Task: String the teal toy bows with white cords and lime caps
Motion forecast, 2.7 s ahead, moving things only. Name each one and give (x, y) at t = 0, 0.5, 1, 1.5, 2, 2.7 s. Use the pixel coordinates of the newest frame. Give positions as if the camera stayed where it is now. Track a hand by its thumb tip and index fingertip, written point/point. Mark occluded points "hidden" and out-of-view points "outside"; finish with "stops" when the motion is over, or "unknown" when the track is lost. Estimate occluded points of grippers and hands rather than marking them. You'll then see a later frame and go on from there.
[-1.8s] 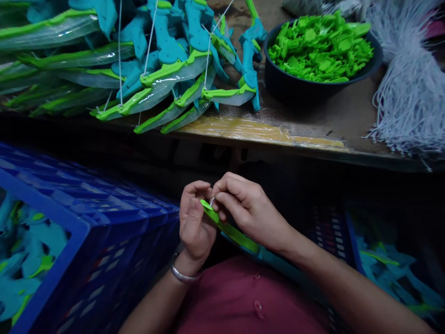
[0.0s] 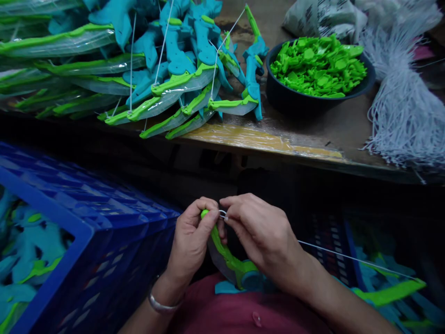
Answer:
white cord: (323, 249) (325, 254) (323, 251) (322, 252) (330, 255) (319, 252)
left hand: (217, 212)/(217, 218) (217, 219)/(222, 224) (214, 216)/(219, 226) (218, 215)/(223, 226) (222, 221)/(222, 228) (222, 219)/(223, 229)
right hand: (230, 219)/(228, 229) (219, 217)/(227, 225) (220, 220)/(224, 231) (228, 223)/(220, 232) (226, 220)/(228, 228) (228, 221)/(218, 225)

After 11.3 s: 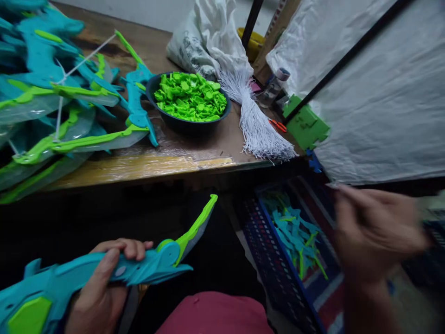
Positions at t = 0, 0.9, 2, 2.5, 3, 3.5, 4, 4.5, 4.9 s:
teal toy bow with lime tips: (31, 299) (82, 275) (153, 248) outside outside outside outside outside outside
white cord: (332, 186) (221, 198) hidden hidden (179, 278) outside outside outside outside
left hand: (121, 245)/(125, 248) (130, 248)/(133, 254) (166, 303)/(146, 204) outside/(26, 282) outside unknown
right hand: (316, 200)/(314, 195) (224, 198)/(222, 202) unknown

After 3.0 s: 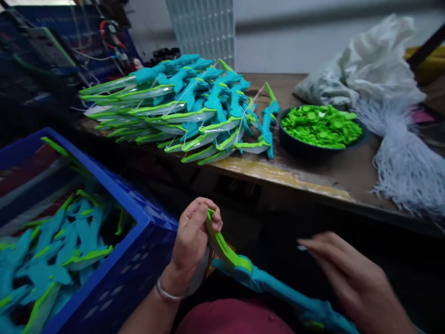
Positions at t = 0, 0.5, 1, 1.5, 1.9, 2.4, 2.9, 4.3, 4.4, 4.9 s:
teal toy bow with lime tips: (306, 308) (234, 257) (278, 267) (276, 259) (296, 263) (272, 280) (264, 285) stops
white cord: (302, 248) (309, 266) (267, 254) (267, 249) (281, 241) (255, 227) (309, 260) (304, 263) (302, 262) (309, 262)
left hand: (208, 204)/(215, 210) (199, 227)/(212, 226) (176, 237)/(192, 242) (183, 228)/(196, 238) (200, 214)/(208, 222) (221, 223)/(230, 224) (220, 224)/(227, 227) (224, 219)/(226, 233) (224, 220)/(227, 233) (225, 222)/(230, 232)
right hand: (313, 248)/(301, 246) (236, 224)/(223, 229) (204, 234)/(196, 234) (203, 230)/(195, 244) (217, 230)/(205, 219) (255, 195)/(249, 203) (226, 221)/(230, 229) (236, 224)/(230, 232) (235, 221)/(234, 231) (235, 228)/(226, 236)

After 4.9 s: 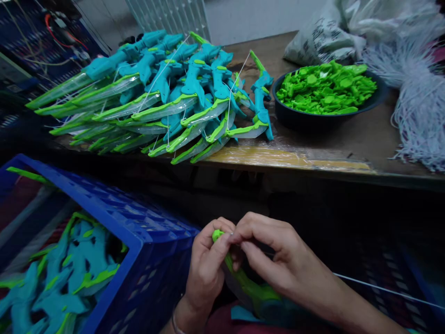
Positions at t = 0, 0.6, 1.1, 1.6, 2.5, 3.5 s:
teal toy bow with lime tips: (292, 315) (293, 313) (301, 319) (307, 323) (305, 314) (323, 318)
white cord: (348, 278) (343, 274) (340, 274) (348, 279) (373, 288) (353, 283)
right hand: (241, 241)/(231, 253) (241, 232)/(240, 241) (235, 246)/(226, 240) (240, 242)/(232, 245) (240, 234)/(241, 248) (243, 240)/(235, 245)

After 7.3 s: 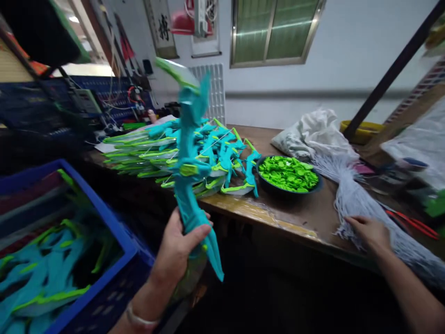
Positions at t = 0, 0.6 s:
teal toy bow with lime tips: (188, 172) (225, 223)
left hand: (207, 225)/(196, 213) (232, 250)/(236, 240)
right hand: (346, 210)/(349, 222) (290, 251)/(287, 256)

